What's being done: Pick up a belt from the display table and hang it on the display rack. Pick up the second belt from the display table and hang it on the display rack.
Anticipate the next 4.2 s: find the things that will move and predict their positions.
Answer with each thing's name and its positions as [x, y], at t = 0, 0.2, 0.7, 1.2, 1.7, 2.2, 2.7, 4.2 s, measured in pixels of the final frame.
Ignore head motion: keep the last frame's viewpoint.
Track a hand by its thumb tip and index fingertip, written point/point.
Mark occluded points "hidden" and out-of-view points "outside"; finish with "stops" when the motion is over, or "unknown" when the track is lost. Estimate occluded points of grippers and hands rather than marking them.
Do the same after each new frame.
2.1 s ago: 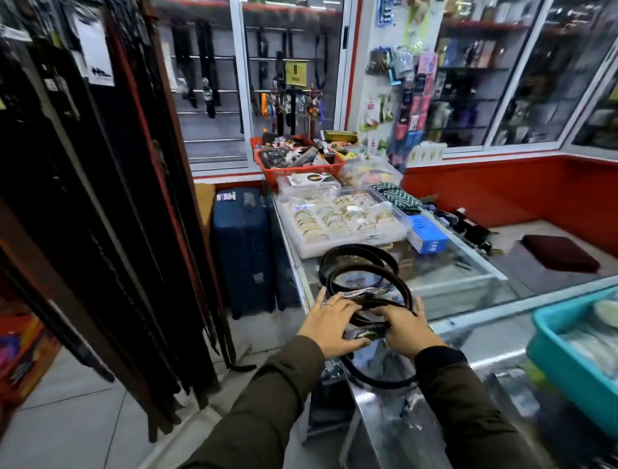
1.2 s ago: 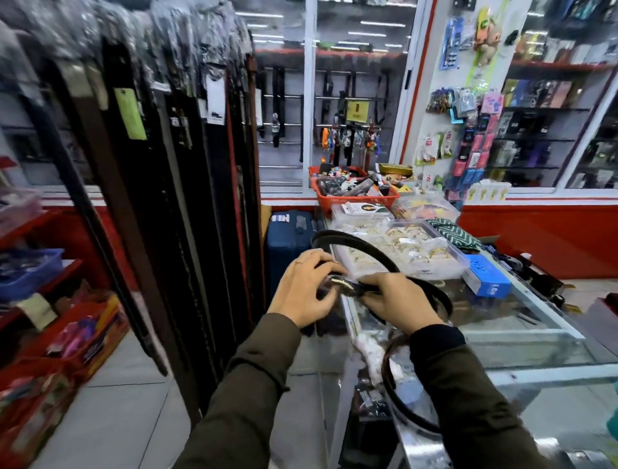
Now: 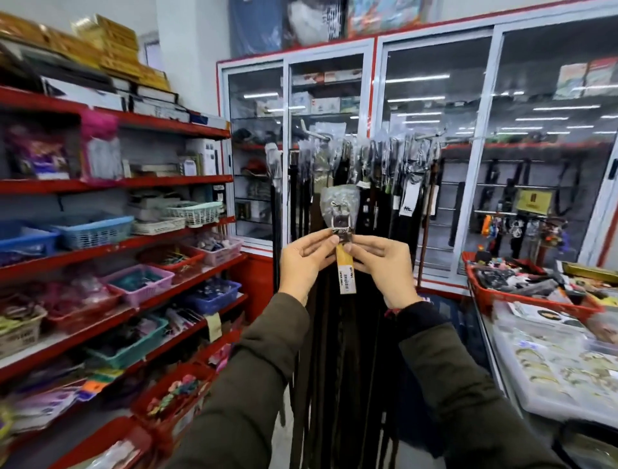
dark leather belt with yellow tag: [346, 358] [324, 313] [313, 264] [314, 273] [312, 267] stops
dark brown belt with yellow tag: outside outside outside outside outside outside outside [385, 450]
left hand: [335, 242]/[334, 233] [312, 192]/[311, 188] [298, 146]/[295, 144] [305, 166]/[304, 164] [347, 250]/[342, 223] [491, 425]/[489, 387] outside [373, 355]/[374, 345]
right hand: [347, 248]/[348, 240] [326, 204]/[332, 198] [311, 147]/[312, 151] [318, 170]/[320, 170] [372, 248]/[380, 221] [531, 436]/[534, 396] outside [394, 374]/[393, 358]

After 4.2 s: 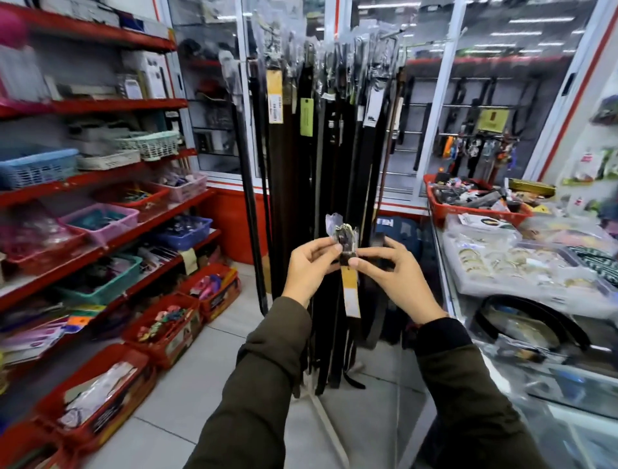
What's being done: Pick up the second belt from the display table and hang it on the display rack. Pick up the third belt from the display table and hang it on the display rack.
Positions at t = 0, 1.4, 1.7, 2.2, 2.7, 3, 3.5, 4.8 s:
dark brown belt with yellow tag: [346, 314] [273, 177] [278, 186] [286, 214] stops
black belt with silver buckle: [531, 327] [531, 327] [531, 327] [531, 327] [531, 327] [531, 327] [531, 320] [406, 253]
left hand: [338, 250]/[339, 243] [255, 46]/[252, 43] [264, 66]/[261, 64] [297, 133]/[287, 100] [395, 233]/[392, 208] [453, 285]/[453, 260] [508, 349]/[503, 332] [399, 186]/[392, 183]
right hand: [354, 259]/[354, 249] [267, 49]/[272, 44] [275, 69]/[278, 63] [320, 137]/[324, 112] [411, 236]/[420, 214] [478, 301]/[487, 281] [541, 362]/[530, 345] [412, 198]/[413, 195]

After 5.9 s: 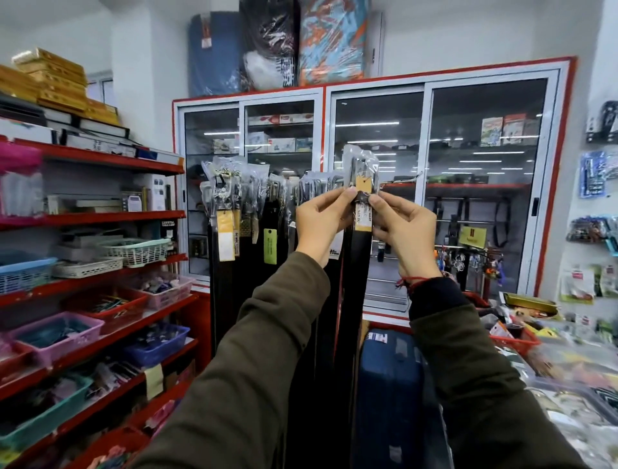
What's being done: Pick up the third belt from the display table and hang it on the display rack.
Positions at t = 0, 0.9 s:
black belt with silver buckle: [352, 309] [346, 326]
left hand: [354, 194]/[350, 193] [349, 232]/[337, 201]
right hand: [373, 199]/[375, 194] [348, 241]/[357, 208]

